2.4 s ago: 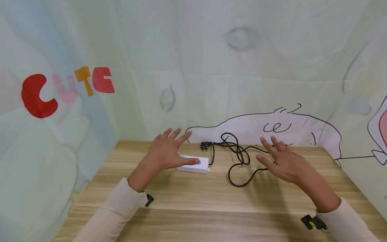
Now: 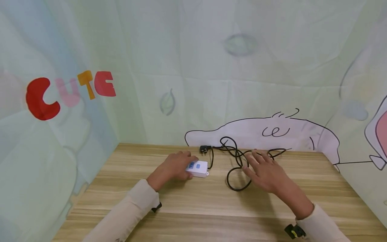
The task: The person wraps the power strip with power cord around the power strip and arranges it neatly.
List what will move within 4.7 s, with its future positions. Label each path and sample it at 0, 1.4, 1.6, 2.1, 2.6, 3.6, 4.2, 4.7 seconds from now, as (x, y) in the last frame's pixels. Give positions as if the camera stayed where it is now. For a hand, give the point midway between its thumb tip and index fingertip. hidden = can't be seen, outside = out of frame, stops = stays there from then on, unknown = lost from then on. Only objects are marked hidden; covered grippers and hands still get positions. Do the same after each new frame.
white power strip with black cord: (193, 168) (193, 168) (193, 169) (193, 168) (195, 166) (198, 159) (202, 157) (204, 155)
left hand: (189, 167) (184, 169) (183, 169) (184, 169) (185, 167) (190, 159) (193, 158) (197, 157)
right hand: (236, 160) (228, 163) (228, 163) (225, 165) (223, 167) (219, 156) (215, 146) (214, 145)

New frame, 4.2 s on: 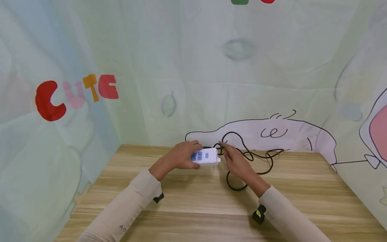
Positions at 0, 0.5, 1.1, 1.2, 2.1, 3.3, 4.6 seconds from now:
white power strip with black cord: (202, 157) (204, 154) (206, 150) (207, 150) (203, 141) (200, 159) (205, 156)
left hand: (194, 158) (197, 157) (199, 153) (200, 151) (192, 143) (188, 157) (196, 158)
right hand: (215, 146) (214, 145) (210, 145) (210, 147) (201, 157) (204, 162) (209, 147)

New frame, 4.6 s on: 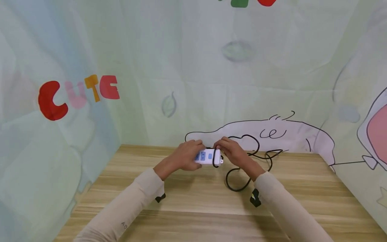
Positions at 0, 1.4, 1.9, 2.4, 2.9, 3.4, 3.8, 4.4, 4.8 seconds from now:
white power strip with black cord: (205, 157) (206, 142) (206, 142) (204, 143) (201, 143) (203, 147) (206, 151) (210, 155) (212, 150)
left hand: (196, 158) (200, 146) (198, 146) (194, 147) (190, 149) (191, 150) (196, 153) (199, 154) (202, 150)
right hand: (208, 147) (209, 150) (209, 152) (213, 157) (214, 158) (213, 152) (212, 150) (211, 147) (212, 138)

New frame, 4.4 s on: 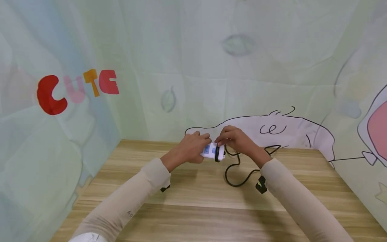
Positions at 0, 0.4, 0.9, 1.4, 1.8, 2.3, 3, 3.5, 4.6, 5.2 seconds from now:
white power strip with black cord: (209, 151) (211, 146) (213, 140) (213, 139) (210, 135) (208, 136) (204, 141) (205, 141) (203, 148) (208, 142)
left hand: (199, 150) (201, 146) (203, 140) (202, 140) (197, 137) (196, 137) (194, 142) (194, 142) (194, 148) (200, 143)
right hand: (210, 143) (211, 134) (214, 129) (215, 138) (211, 148) (211, 151) (208, 147) (206, 143) (203, 142) (209, 130)

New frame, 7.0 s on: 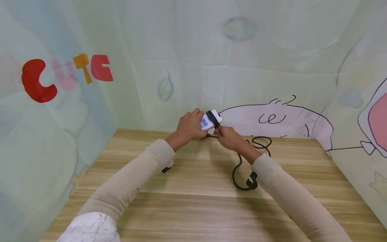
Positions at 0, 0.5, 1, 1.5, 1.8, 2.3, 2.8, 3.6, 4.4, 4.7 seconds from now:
white power strip with black cord: (208, 121) (203, 120) (202, 121) (206, 131) (209, 136) (213, 141) (215, 136) (219, 130) (203, 121) (201, 122)
left hand: (197, 124) (190, 124) (190, 127) (196, 133) (199, 136) (204, 140) (207, 138) (211, 132) (193, 123) (190, 126)
right hand: (207, 131) (211, 139) (212, 140) (207, 134) (207, 131) (210, 129) (212, 124) (217, 128) (209, 138) (208, 139)

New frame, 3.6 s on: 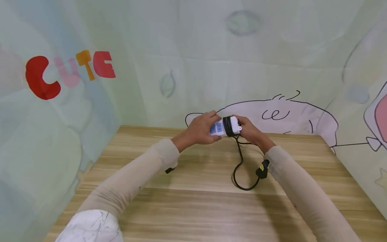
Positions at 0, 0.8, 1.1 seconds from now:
white power strip with black cord: (221, 127) (206, 117) (204, 119)
left hand: (213, 128) (195, 120) (192, 123)
right hand: (219, 125) (211, 135) (211, 135)

